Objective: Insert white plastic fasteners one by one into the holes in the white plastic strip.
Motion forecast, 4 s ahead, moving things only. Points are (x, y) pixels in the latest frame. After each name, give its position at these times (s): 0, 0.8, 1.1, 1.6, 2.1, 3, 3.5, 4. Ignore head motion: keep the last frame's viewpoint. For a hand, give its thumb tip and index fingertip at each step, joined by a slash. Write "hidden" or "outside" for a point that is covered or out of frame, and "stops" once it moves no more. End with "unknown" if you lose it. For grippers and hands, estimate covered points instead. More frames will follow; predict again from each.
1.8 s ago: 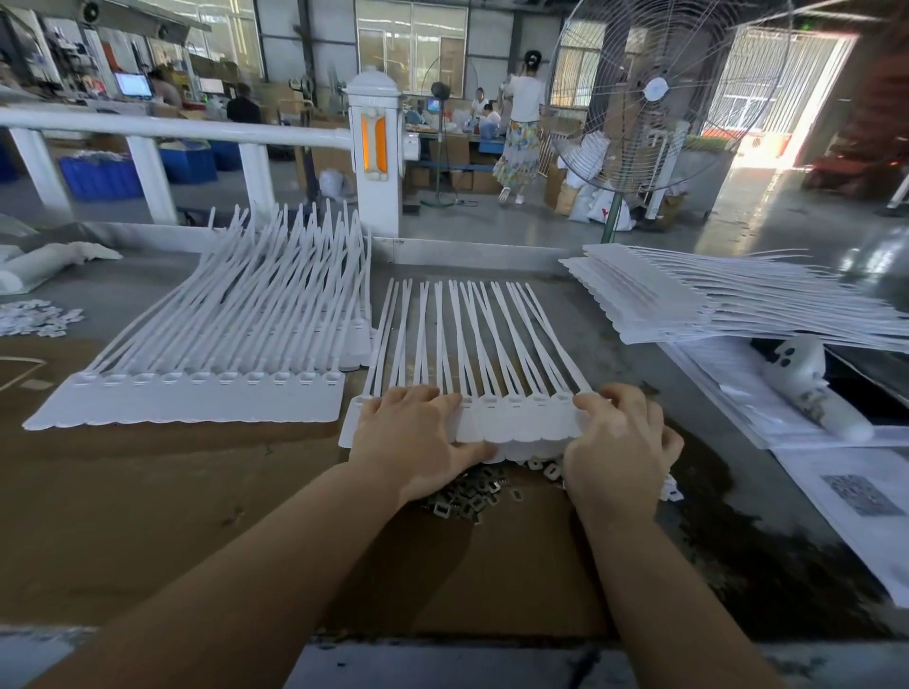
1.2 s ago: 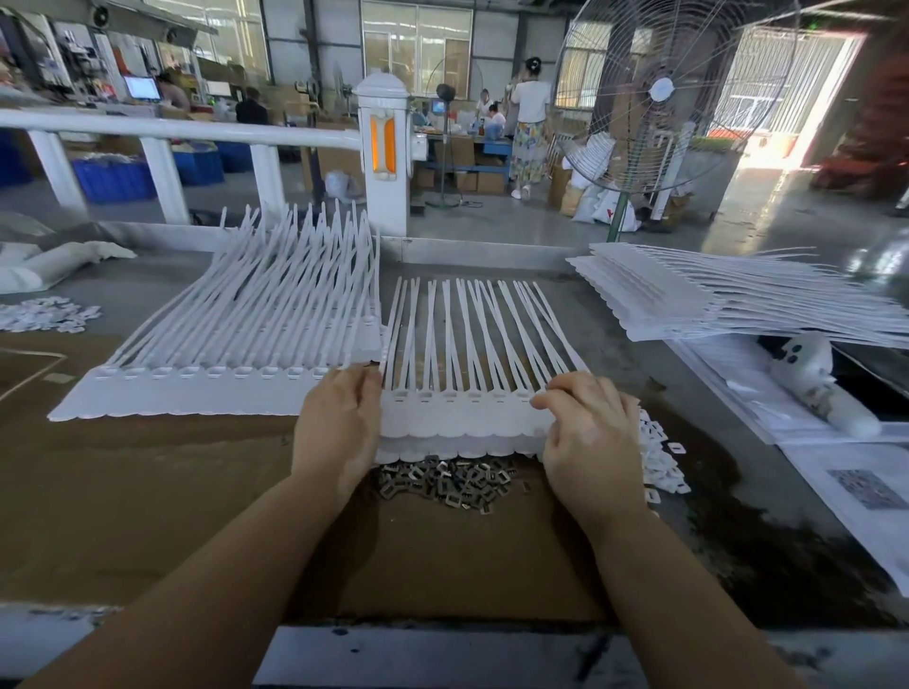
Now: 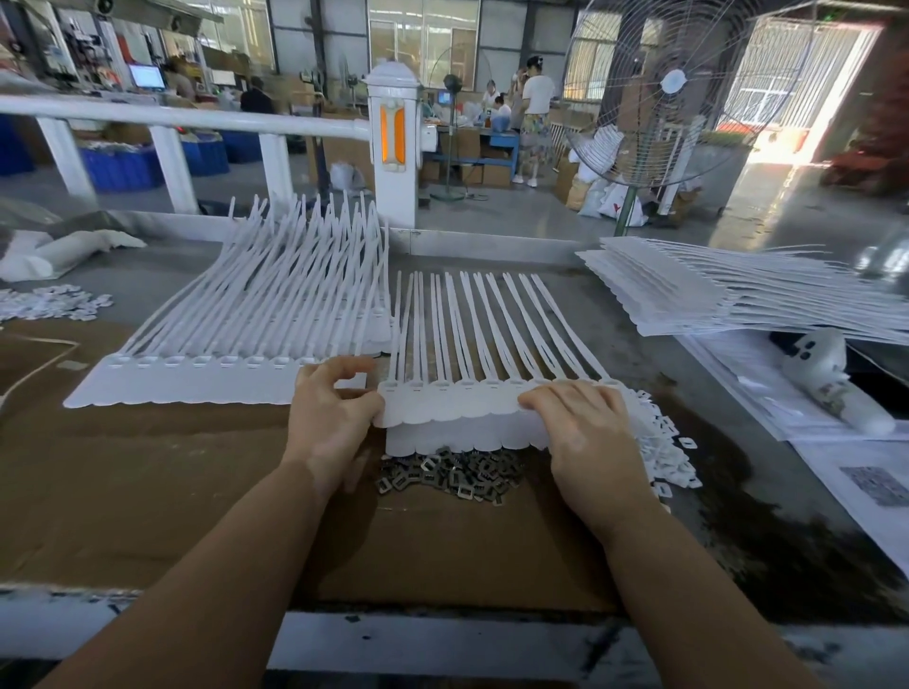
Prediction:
left hand: (372, 397)/(378, 364) (368, 385)/(377, 371) (373, 382)/(374, 364) (376, 382)/(376, 368) (409, 397)/(418, 393) (426, 423)/(440, 429) (434, 439)/(452, 441) (422, 451)/(440, 459)
right hand: (560, 410)/(528, 403) (531, 441)/(516, 424) (517, 437)/(503, 429) stops

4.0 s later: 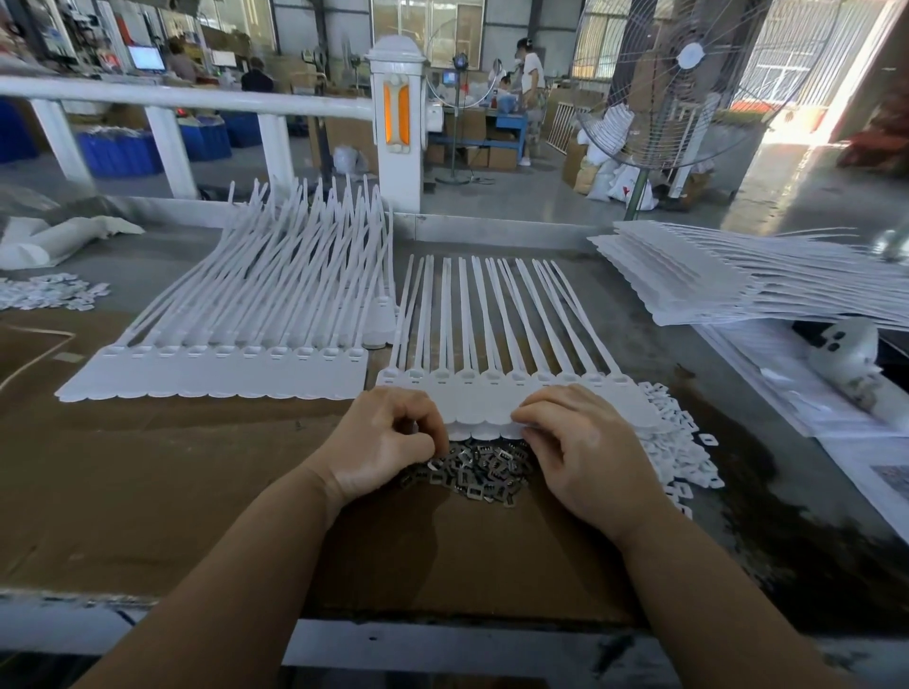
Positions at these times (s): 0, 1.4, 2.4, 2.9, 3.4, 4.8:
small square metal clip: hidden hidden (498, 461) (452, 389) (404, 365) (392, 370)
left hand: (431, 449)/(449, 458) (465, 440)/(475, 433) (507, 465)/(508, 456) (453, 397)/(456, 386) (402, 369)/(407, 357) (390, 365)/(392, 363)

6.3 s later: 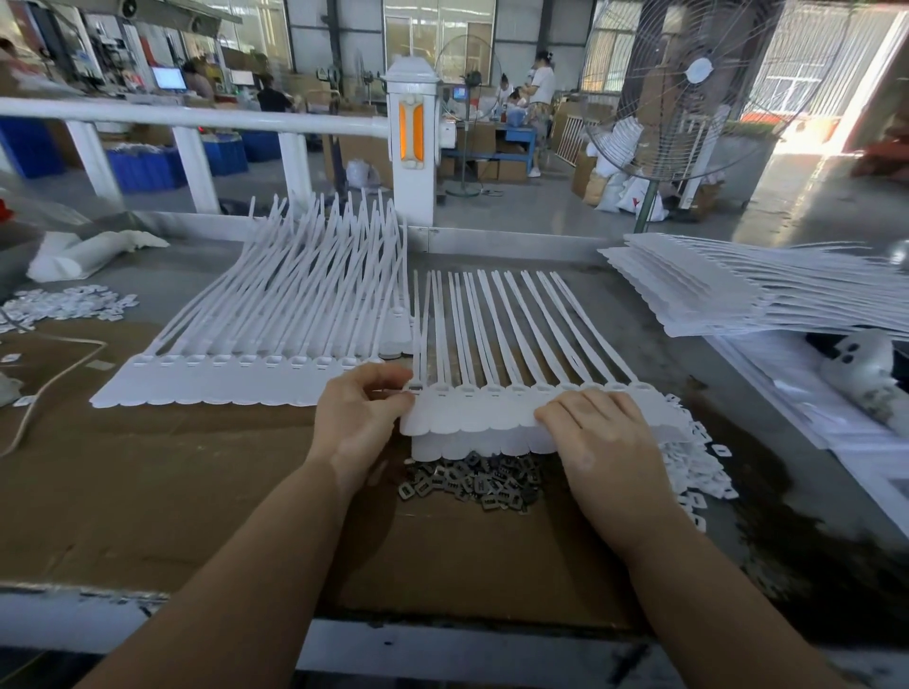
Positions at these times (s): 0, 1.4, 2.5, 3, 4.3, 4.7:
small square metal clip: hidden (508, 471) (486, 416) (485, 417) (470, 413) (474, 411)
small square metal clip: hidden hidden (486, 416) (485, 417) (467, 412) (467, 410)
left hand: (407, 396)/(412, 375) (420, 390)/(421, 373) (421, 388)/(424, 375) (423, 387)/(428, 376) (461, 408)/(470, 413) (461, 406)/(469, 413)
right hand: (569, 423)/(553, 424) (511, 470)/(497, 458) (496, 392)/(479, 389) (491, 407)/(481, 397) (478, 409)/(465, 397) (479, 407)/(471, 395)

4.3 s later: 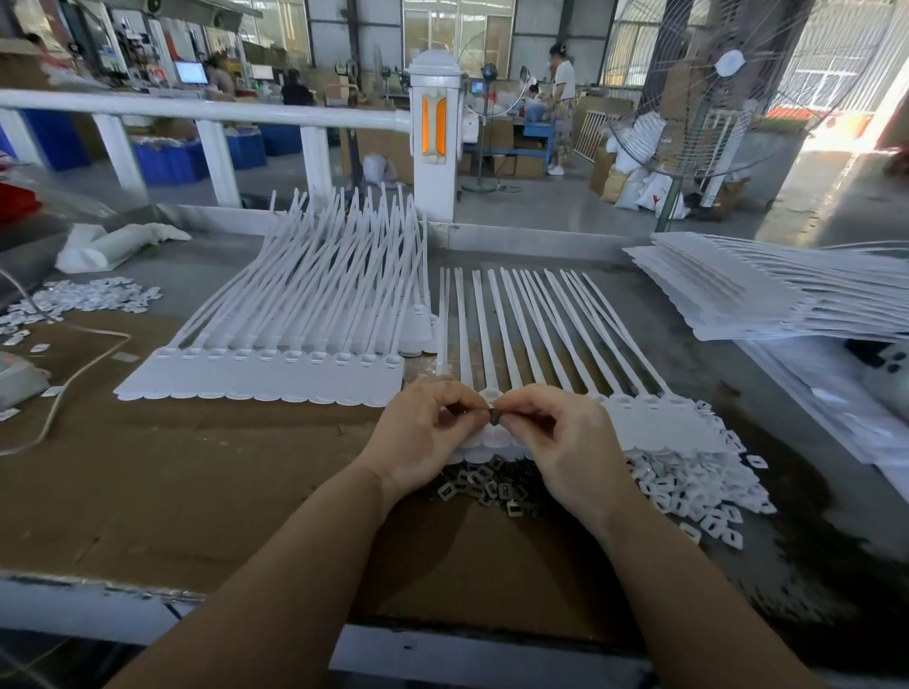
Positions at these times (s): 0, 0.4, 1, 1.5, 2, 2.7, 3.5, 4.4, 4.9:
small square metal clip: (494, 416) (499, 414) (496, 423) (500, 421) (518, 406) (529, 402) stops
small square metal clip: (491, 415) (491, 413) (492, 418) (484, 411) (462, 394) stops
left hand: (485, 411)/(494, 416) (485, 409)/(493, 416) (488, 411)/(503, 412) (485, 405)/(492, 414) (459, 378)/(465, 392) (471, 362)/(465, 360) (434, 380)/(459, 381) (439, 381)/(465, 385) (453, 380)/(470, 387)
right hand: (503, 412)/(489, 399) (504, 411)/(496, 398) (504, 419)/(494, 406) (510, 414)/(494, 398) (529, 401)/(511, 390) (541, 399)/(523, 385) stops

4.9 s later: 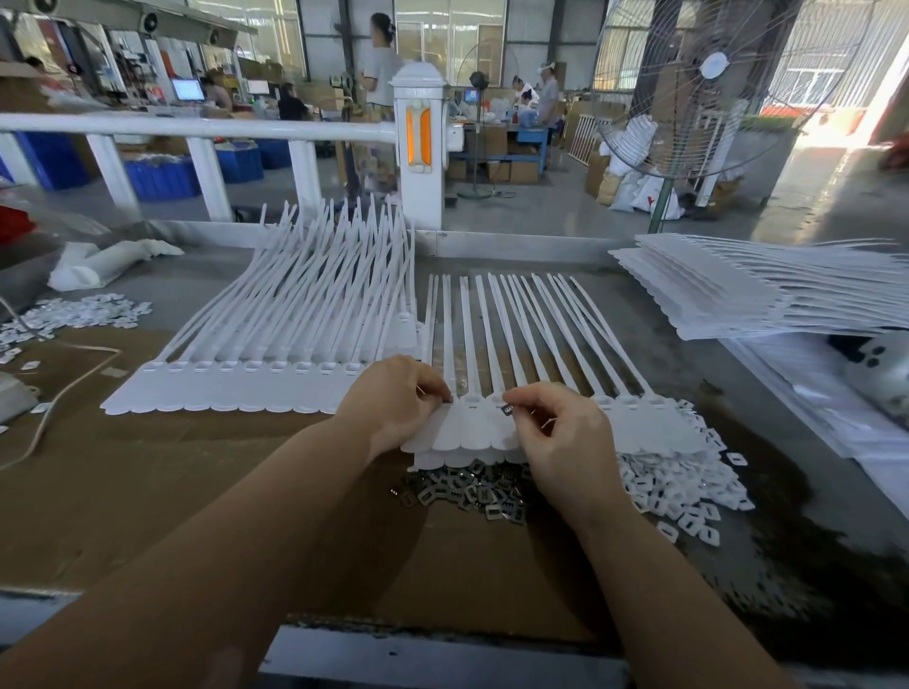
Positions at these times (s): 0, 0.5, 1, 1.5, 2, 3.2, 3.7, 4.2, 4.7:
left hand: (436, 386)/(453, 393) (437, 391)/(451, 397) (434, 376)/(438, 376) (438, 387)/(454, 390) (427, 390)/(451, 391) (440, 387)/(450, 389) (440, 375)/(442, 373) (443, 382)/(452, 387) (424, 388)/(450, 394)

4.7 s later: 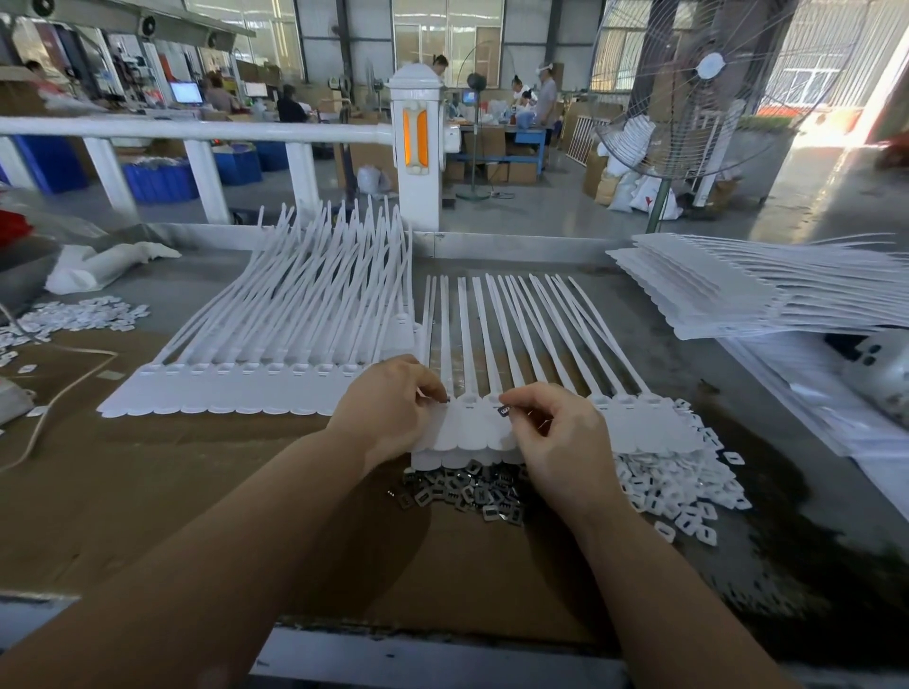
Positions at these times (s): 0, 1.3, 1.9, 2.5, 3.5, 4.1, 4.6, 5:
small square metal clip: (503, 411) (505, 408) (462, 392) hidden hidden (470, 395) stops
left hand: (421, 389)/(448, 395) (505, 402)/(512, 390) (447, 384)/(459, 383) (456, 380)/(466, 382) (446, 392)/(476, 384) (430, 394)/(469, 376) (465, 379)/(472, 377) (465, 380)/(472, 386)

